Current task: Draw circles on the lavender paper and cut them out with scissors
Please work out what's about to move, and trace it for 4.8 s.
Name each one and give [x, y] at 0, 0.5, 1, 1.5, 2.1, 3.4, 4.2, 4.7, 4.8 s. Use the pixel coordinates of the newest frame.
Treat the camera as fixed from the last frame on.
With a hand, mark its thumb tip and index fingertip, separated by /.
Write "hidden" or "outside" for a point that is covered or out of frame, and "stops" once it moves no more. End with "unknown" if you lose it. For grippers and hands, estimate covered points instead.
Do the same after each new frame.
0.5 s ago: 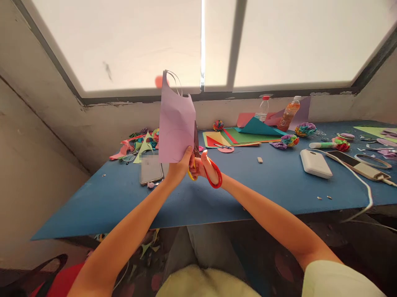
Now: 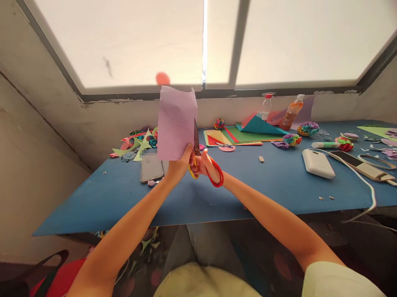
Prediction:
lavender paper sheet: [177, 124] [178, 126] [178, 125] [178, 124] [180, 122] [181, 115] [194, 116] [192, 120] [192, 121]
left hand: [192, 144]/[191, 162] [194, 143]/[193, 161] [194, 144]/[193, 161] [193, 144]/[190, 161] [192, 143]/[188, 161] [188, 144]/[184, 158] [196, 138]/[186, 145] unknown
right hand: [203, 148]/[193, 166] [205, 149]/[194, 166] [205, 149]/[194, 165] [205, 148]/[192, 165] [207, 147]/[191, 167] [199, 151]/[196, 166] [212, 139]/[190, 161] [217, 139]/[190, 162] [217, 139]/[191, 162]

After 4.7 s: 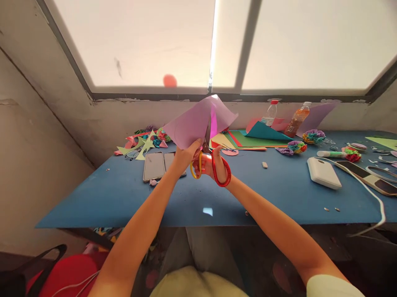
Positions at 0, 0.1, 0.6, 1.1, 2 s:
right hand: [222, 142]/[193, 164] [222, 142]/[194, 163] [216, 143]/[196, 164] [213, 146]/[195, 164] [211, 145]/[196, 164]

